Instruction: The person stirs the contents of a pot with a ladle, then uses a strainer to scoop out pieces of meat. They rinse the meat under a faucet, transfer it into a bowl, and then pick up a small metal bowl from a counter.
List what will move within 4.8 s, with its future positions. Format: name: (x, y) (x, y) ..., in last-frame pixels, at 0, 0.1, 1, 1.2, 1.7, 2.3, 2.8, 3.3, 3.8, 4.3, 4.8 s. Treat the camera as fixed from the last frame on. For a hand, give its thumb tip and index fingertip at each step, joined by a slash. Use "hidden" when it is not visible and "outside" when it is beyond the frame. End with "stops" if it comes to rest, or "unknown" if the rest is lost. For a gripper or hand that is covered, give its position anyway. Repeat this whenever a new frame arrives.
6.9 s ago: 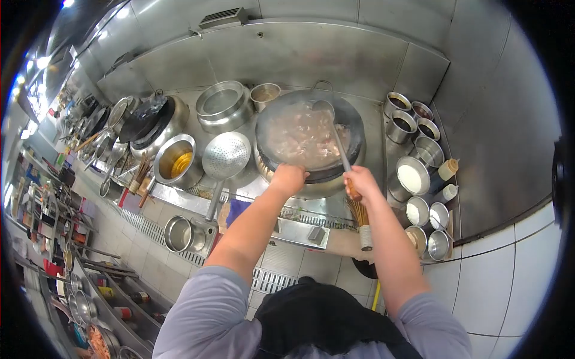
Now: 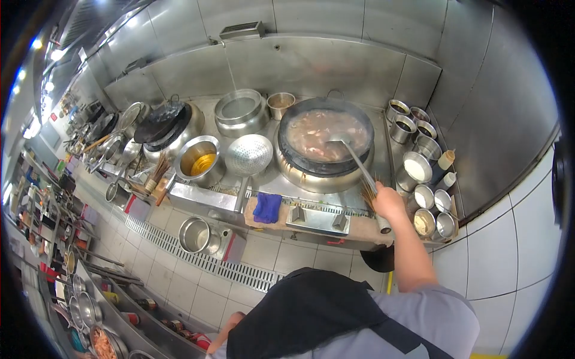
long metal ladle with wooden handle: (358, 162) (359, 159) (344, 156) (337, 155) (349, 151) (344, 158) (362, 138) (340, 150) (347, 154) (370, 153) (361, 160)
blue cloth: (267, 207) (267, 207) (269, 200) (265, 200) (272, 180) (320, 166) (315, 167) (286, 199) (273, 208) stops
right hand: (379, 199)/(380, 186) (376, 193)/(378, 181) (352, 166)/(350, 167) (350, 171)/(348, 172) (371, 196)/(370, 185) (366, 199)/(367, 186) (372, 170)/(371, 161) (348, 160)/(346, 161) (367, 171)/(359, 171) (401, 197)/(395, 183) (379, 183)/(377, 173)

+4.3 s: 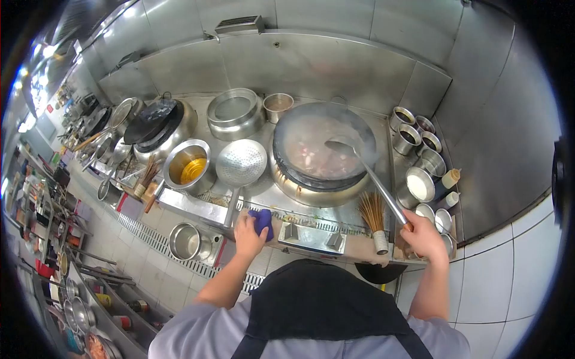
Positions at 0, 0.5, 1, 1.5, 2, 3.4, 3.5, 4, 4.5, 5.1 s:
long metal ladle with wooden handle: (374, 179) (367, 181) (377, 150) (342, 184) (334, 201) (356, 169) (347, 180) (351, 191) (388, 197) (395, 229)
left hand: (266, 230)/(253, 218) (254, 307)/(249, 304) (253, 336)/(248, 338) (240, 328)/(238, 329) (231, 335)/(228, 333) (248, 353)/(247, 349) (247, 352)/(246, 349) (239, 338)/(238, 337) (227, 335)/(227, 335) (234, 332)/(231, 333)
right hand: (403, 231)/(398, 213) (379, 206)/(379, 194) (380, 176)/(379, 173) (351, 189)/(348, 191) (359, 214)/(356, 214) (366, 185)/(367, 185) (357, 187)/(360, 190) (371, 204)/(371, 201) (415, 245)/(418, 217) (389, 266)/(394, 248)

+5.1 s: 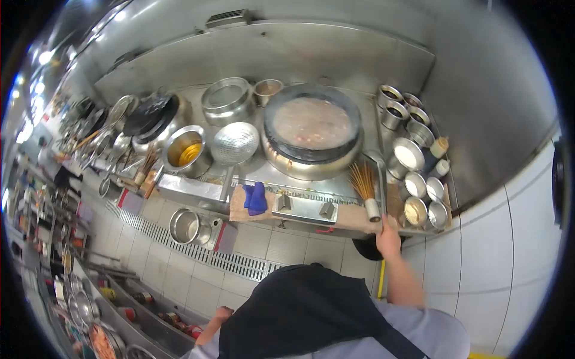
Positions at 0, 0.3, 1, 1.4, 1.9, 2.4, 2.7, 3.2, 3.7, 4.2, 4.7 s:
left hand: (234, 311)/(231, 312) (238, 305)/(235, 309) outside unknown
right hand: (382, 232)/(385, 214) (378, 231)/(376, 217) (315, 264)/(305, 256) (319, 271)/(311, 262) (323, 288)/(320, 278) (295, 271)/(296, 264) (289, 266)/(289, 261) (289, 267)/(291, 263) (302, 260)/(302, 254) (297, 266)/(300, 258) (223, 252)/(224, 250)

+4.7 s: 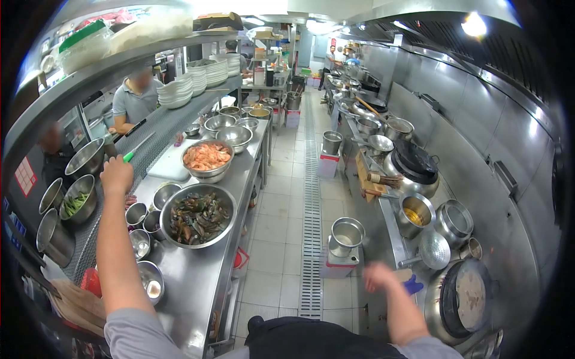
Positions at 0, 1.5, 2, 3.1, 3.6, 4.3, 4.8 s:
right hand: (366, 280)/(367, 280) (349, 337)/(349, 333) (347, 329)/(350, 328) (347, 332)/(351, 332) (345, 333)/(348, 331) (345, 333)/(348, 332) (349, 341)/(343, 334)

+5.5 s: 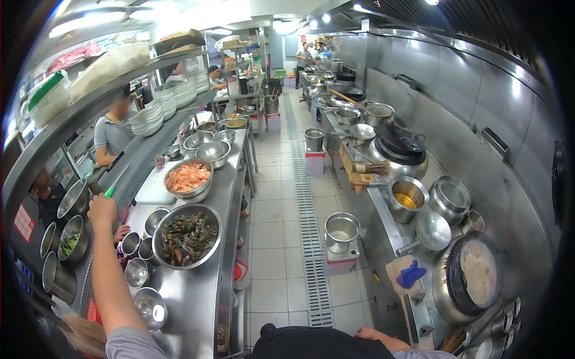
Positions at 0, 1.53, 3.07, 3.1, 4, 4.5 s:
long metal ladle with wooden handle: hidden (449, 358) (490, 300) (488, 299) (492, 298) (487, 306)
left hand: (107, 198)/(102, 200) (120, 185)/(117, 171) (270, 336)/(271, 332) (265, 337)/(266, 333) (280, 307)/(277, 306) (274, 316)/(270, 316)
right hand: (354, 336)/(358, 337) outside (483, 312)/(482, 311) (481, 310)/(479, 310) (481, 330)/(487, 323) (479, 324)/(482, 318)

